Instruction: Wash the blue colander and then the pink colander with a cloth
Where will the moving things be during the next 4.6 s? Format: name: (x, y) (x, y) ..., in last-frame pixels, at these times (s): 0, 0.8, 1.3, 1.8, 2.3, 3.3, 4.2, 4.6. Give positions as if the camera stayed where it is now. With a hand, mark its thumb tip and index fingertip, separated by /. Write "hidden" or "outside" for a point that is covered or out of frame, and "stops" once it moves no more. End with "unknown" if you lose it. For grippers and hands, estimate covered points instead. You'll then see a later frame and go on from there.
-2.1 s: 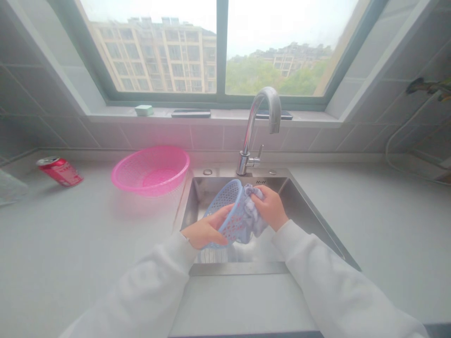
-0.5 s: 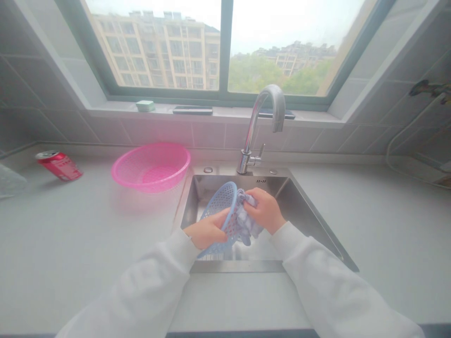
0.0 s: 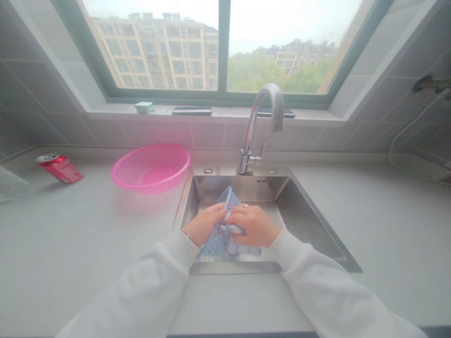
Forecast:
blue colander: (221, 223) (224, 221) (220, 220) (218, 215) (220, 218) (223, 210) (226, 213) (224, 217)
lavender cloth: (238, 238) (251, 215) (246, 217) (246, 212) (245, 213) (237, 237) (252, 215) (252, 211)
left hand: (231, 210)/(237, 206) (235, 216)/(244, 209) (233, 213)/(239, 206) (231, 208)/(236, 202) (229, 206)/(233, 204) (231, 209)/(234, 207) (235, 217)/(238, 213) (232, 237)/(235, 211)
right hand: (234, 228)/(229, 225) (250, 200)/(246, 198) (245, 205)/(242, 203) (247, 201)/(244, 198) (246, 202)/(243, 199) (234, 223)/(229, 219) (249, 199)/(246, 198) (254, 198)/(250, 196)

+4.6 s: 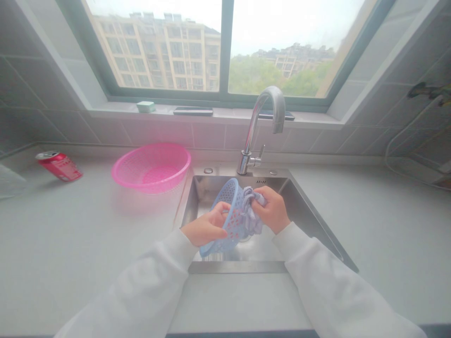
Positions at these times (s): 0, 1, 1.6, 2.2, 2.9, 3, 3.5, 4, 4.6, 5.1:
blue colander: (225, 217) (224, 207) (225, 209) (225, 209) (231, 206) (231, 204) (224, 208) (222, 210) (223, 208) (229, 212)
lavender cloth: (252, 211) (248, 217) (253, 214) (253, 215) (258, 210) (257, 210) (239, 229) (237, 237) (241, 230) (256, 214)
left hand: (233, 236)/(235, 211) (238, 224)/(245, 203) (239, 234)/(248, 208) (237, 227)/(246, 206) (235, 229)/(244, 208) (233, 228)/(237, 211) (227, 235)/(243, 206) (224, 236)/(244, 208) (223, 238)/(247, 209) (230, 245)/(253, 214)
right hand: (254, 198)/(250, 197) (249, 202)/(245, 199) (253, 199)/(250, 197) (251, 199)/(248, 197) (258, 193)/(255, 192) (259, 193)/(256, 192) (237, 218)/(236, 215) (234, 223)/(233, 222) (238, 216)/(237, 215) (255, 193)/(253, 193)

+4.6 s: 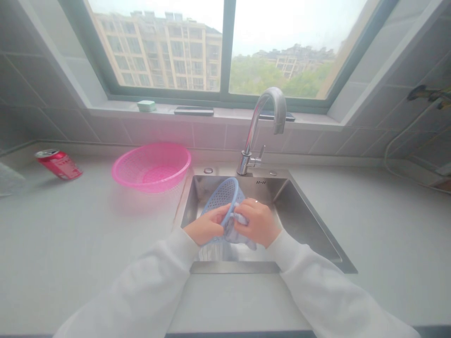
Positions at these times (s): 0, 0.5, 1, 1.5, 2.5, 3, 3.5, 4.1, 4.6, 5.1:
blue colander: (223, 208) (229, 212) (220, 219) (225, 212) (227, 213) (221, 224) (225, 213) (225, 214) (220, 211) (220, 204)
lavender cloth: (240, 230) (256, 214) (244, 221) (247, 217) (257, 211) (239, 233) (239, 229) (251, 214) (244, 224) (242, 226)
left hand: (223, 238)/(246, 209) (230, 245)/(253, 215) (228, 237)/(234, 213) (223, 243)/(244, 209) (227, 249)/(249, 216) (236, 231)/(231, 214) (236, 231)/(234, 215) (239, 231)/(234, 220) (229, 232)/(231, 223) (227, 226)/(233, 218)
right hand: (237, 216)/(237, 215) (255, 194)/(253, 194) (242, 207)/(240, 205) (247, 201)/(244, 197) (255, 195)/(253, 194) (234, 223)/(232, 221) (238, 217)/(236, 215) (252, 199)/(249, 196) (243, 210)/(241, 207) (242, 213)/(240, 209)

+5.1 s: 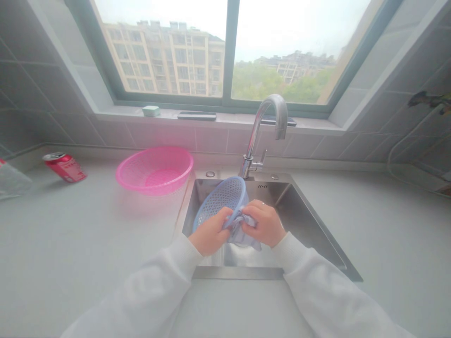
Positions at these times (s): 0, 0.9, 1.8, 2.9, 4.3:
blue colander: (222, 208) (235, 217) (221, 232) (224, 217) (228, 231)
lavender cloth: (245, 231) (261, 218) (246, 233) (242, 234) (257, 221)
left hand: (229, 230)/(235, 222) (238, 237)/(237, 227) (230, 246)/(249, 220) (223, 242)/(248, 216) (226, 250)/(251, 222)
right hand: (244, 217)/(242, 214) (262, 196)/(259, 195) (244, 217)/(240, 214) (241, 222)/(236, 219) (250, 205)/(247, 203)

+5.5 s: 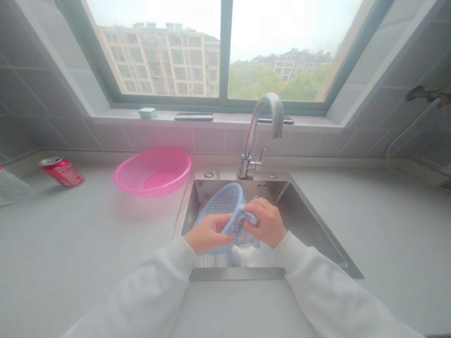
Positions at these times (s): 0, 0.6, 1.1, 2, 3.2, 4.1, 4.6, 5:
blue colander: (221, 216) (220, 226) (228, 212) (229, 221) (228, 218) (229, 218) stops
lavender cloth: (247, 230) (247, 227) (255, 216) (250, 222) (254, 218) (246, 225) (250, 222) (253, 220)
left hand: (237, 241)/(249, 221) (239, 236)/(241, 219) (237, 230)/(245, 221) (229, 226)/(224, 222) (228, 229)/(232, 223) (228, 225)/(230, 218) stops
right hand: (246, 216)/(242, 211) (244, 217)/(241, 213) (256, 204)/(252, 201) (249, 209)/(246, 206) (254, 199)/(252, 199) (244, 212)/(241, 209) (248, 207)/(246, 205) (251, 201)/(248, 199)

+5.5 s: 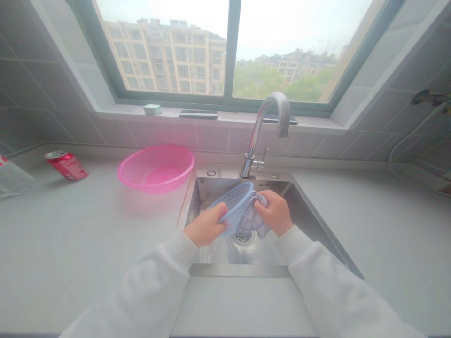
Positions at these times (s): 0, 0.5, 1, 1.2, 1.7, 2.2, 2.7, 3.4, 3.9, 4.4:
blue colander: (232, 209) (231, 214) (230, 213) (235, 216) (234, 215) (233, 212) (235, 214) (231, 215) (228, 218) (236, 220)
lavender cloth: (254, 216) (247, 224) (244, 226) (258, 217) (256, 217) (254, 217) (257, 217) (262, 212) (260, 211) (259, 218)
left hand: (227, 226)/(226, 221) (232, 219)/(219, 217) (230, 219)/(220, 217) (232, 221)/(221, 219) (232, 221)/(221, 218) (231, 219)/(220, 217) (232, 222)/(222, 220) (226, 205)/(223, 207) (227, 219)/(225, 209) (233, 226)/(233, 226)
right hand: (257, 200)/(254, 198) (249, 207)/(246, 204) (244, 212)/(241, 208) (257, 198)/(254, 196) (256, 199)/(253, 197) (255, 200)/(251, 197) (257, 199)/(254, 197) (264, 194)/(261, 194) (261, 196)/(258, 196) (254, 200)/(251, 197)

